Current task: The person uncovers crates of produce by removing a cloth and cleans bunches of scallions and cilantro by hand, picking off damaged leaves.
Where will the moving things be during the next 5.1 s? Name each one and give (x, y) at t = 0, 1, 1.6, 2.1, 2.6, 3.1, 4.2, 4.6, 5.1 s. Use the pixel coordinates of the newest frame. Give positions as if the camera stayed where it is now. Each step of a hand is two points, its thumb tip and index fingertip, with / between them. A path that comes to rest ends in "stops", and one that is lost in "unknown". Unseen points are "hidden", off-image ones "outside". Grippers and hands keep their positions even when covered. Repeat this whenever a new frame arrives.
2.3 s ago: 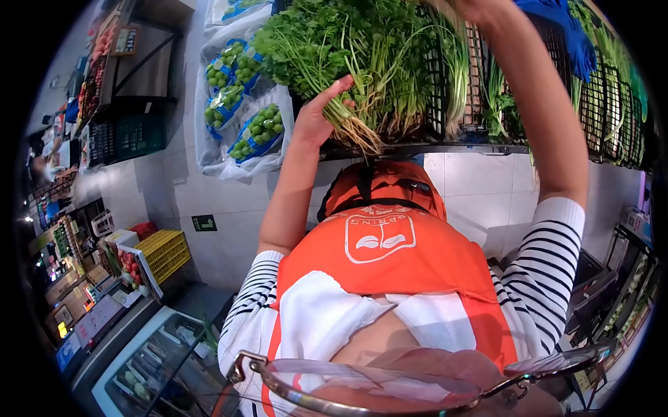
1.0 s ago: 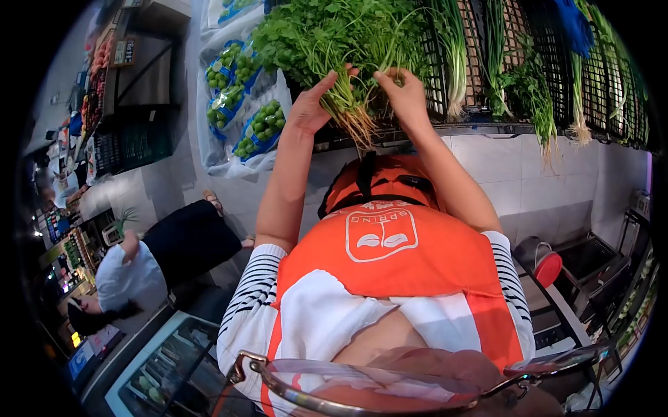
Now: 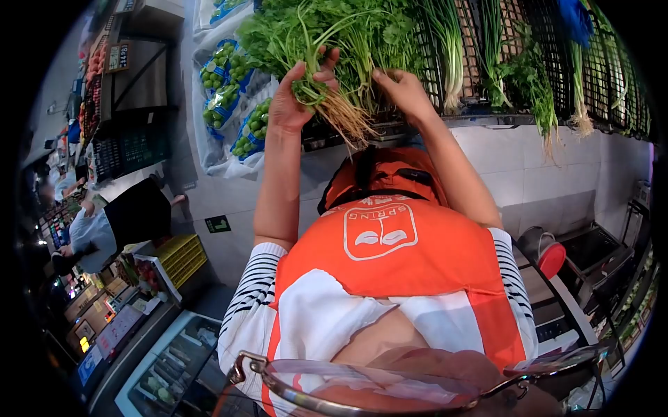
large cilantro bunch with roots: (311, 71) (323, 72) (287, 49) (145, 63) (137, 68) (428, 29) (543, 111) (539, 111) (534, 106)
wilted cilantro stems and leaves: hidden hidden hidden hidden hidden hidden (560, 167) (560, 175) (586, 186)
left hand: (297, 63)/(323, 50) (321, 69)/(337, 70) (271, 25)/(290, 22) (95, 85)/(111, 64) (79, 102)/(94, 80) (456, 14)/outside (559, 135)/(556, 126) (552, 137)/(548, 129) (554, 131)/(540, 102)
right hand: (374, 76)/(375, 78) (385, 90)/(388, 82) (387, 63)/(399, 54) (388, 57)/(405, 47) (325, 74)/(315, 66) (464, 85)/(457, 87) (562, 153)/(559, 153) (565, 159)/(555, 153) (602, 166)/(596, 170)

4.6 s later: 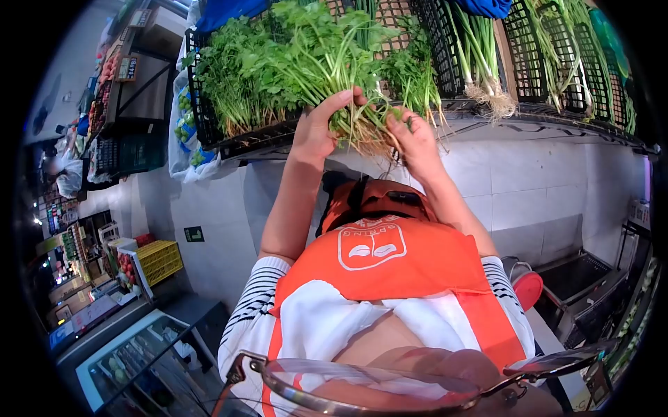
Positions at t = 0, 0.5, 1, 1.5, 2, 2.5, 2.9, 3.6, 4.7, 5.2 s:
large cilantro bunch with roots: (334, 78) (322, 74) (370, 25) (412, 57) (399, 64) stops
leafy cilantro bunch: hidden hidden hidden hidden hidden hidden hidden (225, 80) (227, 70) (110, 100)
wilted cilantro stems and leaves: (397, 141) (428, 140) (542, 168) (524, 162) (494, 134) (413, 103) (302, 122) (263, 129) (272, 147) (251, 141)
left hand: (345, 95)/(356, 92) (331, 87)/(338, 70) (396, 36)/(397, 31) (445, 76)/(405, 70) (393, 77)/(373, 82) (358, 97)/(350, 100) (289, 125)/(319, 131) (236, 123)/(258, 123) (236, 70)/(253, 68) (92, 112)/(105, 95)
right hand: (390, 117)/(384, 118) (449, 106)/(445, 117) (559, 166)/(553, 166) (531, 145)/(529, 148) (490, 116)/(491, 115) (425, 62)/(424, 74) (307, 69)/(289, 87) (275, 79)/(263, 93) (285, 106)/(276, 118) (248, 103)/(243, 106)

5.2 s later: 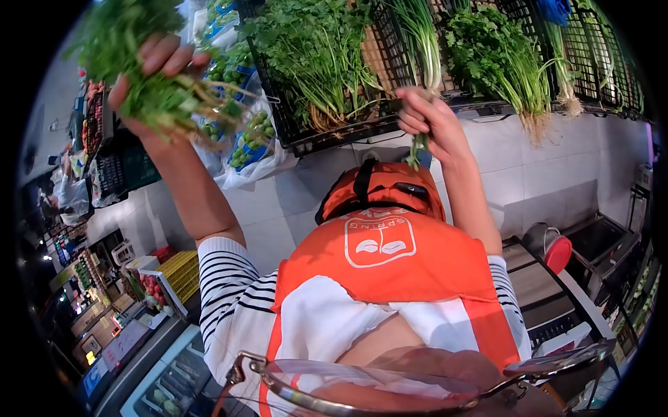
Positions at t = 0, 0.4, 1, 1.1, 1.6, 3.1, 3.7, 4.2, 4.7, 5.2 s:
leafy cilantro bunch: (146, 73) (137, 148) (151, 175) (152, 173) (159, 175) (291, 67) (367, 60) (382, 69) (385, 79) (385, 79)
small cilantro bunch: hidden hidden (355, 48) (354, 44) (357, 38) (440, 16) (444, 42) (420, 50) (409, 63) (410, 71)
wilted cilantro stems and leaves: (420, 141) hidden hidden hidden (392, 82) hidden hidden (433, 121) (439, 128) (443, 132)
left hand: (110, 95)/(140, 58) (125, 194)/(133, 160) (150, 211)/(155, 188) (151, 208)/(157, 185) (153, 204)/(161, 181) (305, 85)/(335, 59) (395, 84)/(380, 86) (392, 70)/(390, 70) (375, 95)/(364, 86) (393, 84)/(383, 82)
right hand: (413, 92)/(399, 94) (362, 79)/(371, 72) (348, 82)/(369, 74) (346, 82)/(365, 73) (362, 47)/(358, 53) (421, 46)/(422, 43) (416, 85)/(425, 85) (415, 79)/(409, 68) (421, 70)/(406, 85) (418, 89)/(413, 100)

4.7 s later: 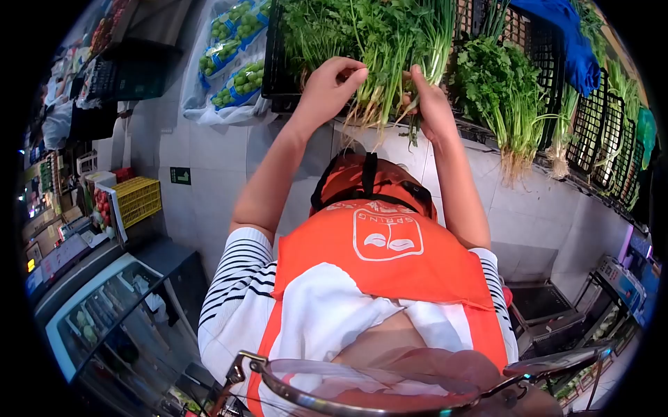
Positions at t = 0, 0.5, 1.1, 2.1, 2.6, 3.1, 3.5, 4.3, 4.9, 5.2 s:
small cilantro bunch: (409, 57) (406, 63) (438, 65) (385, 64) (400, 64) (398, 63) (404, 57) (409, 58) (398, 53) (387, 46)
wilted cilantro stems and leaves: (413, 125) (416, 130) (432, 121) (435, 108) (430, 113) (426, 119) (422, 123) (446, 132) (435, 131) (460, 147)
left hand: (364, 72)/(359, 63) (387, 72)/(379, 69) (361, 72)/(369, 67) (379, 82)/(394, 83) (390, 84)/(400, 84) (396, 89)/(404, 87) (401, 83)/(412, 77) (424, 97)/(416, 92) (400, 84)/(405, 89) (383, 68)/(397, 72)
right hand: (417, 66)/(398, 77) (407, 81)/(399, 91) (435, 78)/(437, 84) (421, 67)/(417, 60) (402, 91)/(408, 94) (408, 86)/(413, 92) (422, 89)/(417, 82) (441, 74)/(434, 85) (414, 75)/(412, 89) (447, 103)/(444, 120)

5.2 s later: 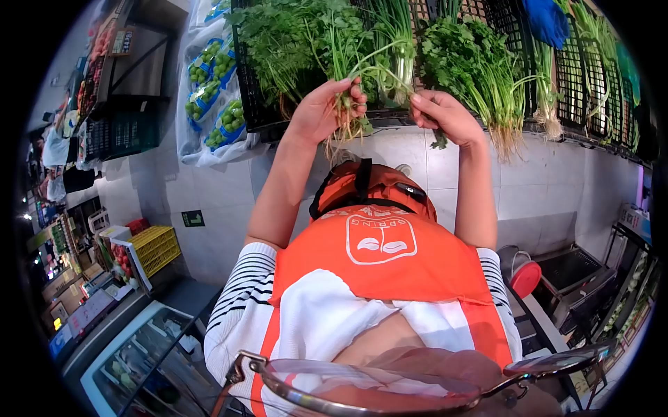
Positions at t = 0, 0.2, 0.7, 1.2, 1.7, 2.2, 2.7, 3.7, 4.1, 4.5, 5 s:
small cilantro bunch: (342, 57) (335, 45) (283, 70) (239, 97) (273, 95) (294, 83) (286, 55) (270, 70) (272, 73) (272, 74) (219, 78)
wilted cilantro stems and leaves: (438, 136) (461, 139) (458, 156) (413, 152) (361, 150) (360, 165) (380, 146) (347, 127) (360, 124) (373, 121) (386, 118)
left hand: (344, 79)/(359, 80) (330, 65)/(348, 60) unknown
right hand: (414, 96)/(417, 113) (447, 97)/(449, 117) (472, 112)/(457, 109) (364, 102)/(375, 104) (342, 112)/(343, 115) (393, 118)/(393, 141) (384, 103)/(376, 102) (349, 72)/(332, 83) (337, 58)/(332, 53) (318, 49)/(322, 44) (383, 69)/(375, 71)

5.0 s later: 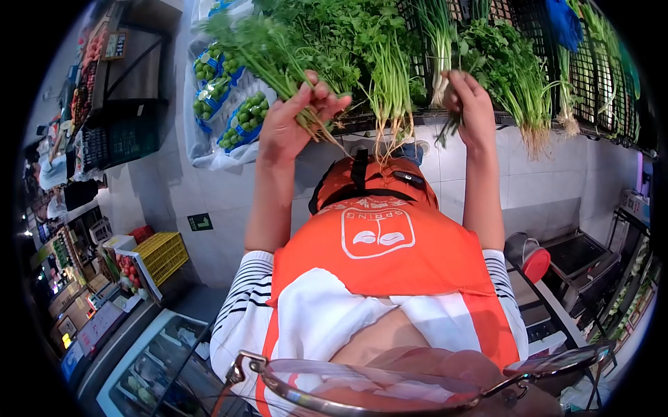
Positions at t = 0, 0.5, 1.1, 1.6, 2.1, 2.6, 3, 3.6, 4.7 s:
small cilantro bunch: (273, 68) (297, 74) (347, 61) (360, 61) (335, 65) (336, 67) (339, 73) (338, 73) (362, 67)
wilted cilantro stems and leaves: (451, 123) (438, 145) (433, 113) (432, 130) (431, 146) (431, 148) (406, 149) (402, 143) (441, 156)
left hand: (303, 86)/(316, 80) (326, 95)/(337, 96) (370, 102)/(361, 101) (386, 104)/(370, 95) (363, 100)/(361, 95) (366, 102)/(365, 95) (372, 113)/(368, 104) (366, 103)/(370, 101) (376, 102)/(369, 87)
right hand: (451, 74)/(439, 75) (427, 100)/(428, 113) (411, 104)/(418, 105) (395, 112)/(415, 109) (422, 102)/(419, 106) (419, 101)/(419, 99) (376, 98)/(381, 95) (396, 93)/(393, 94) (440, 118)/(436, 112)

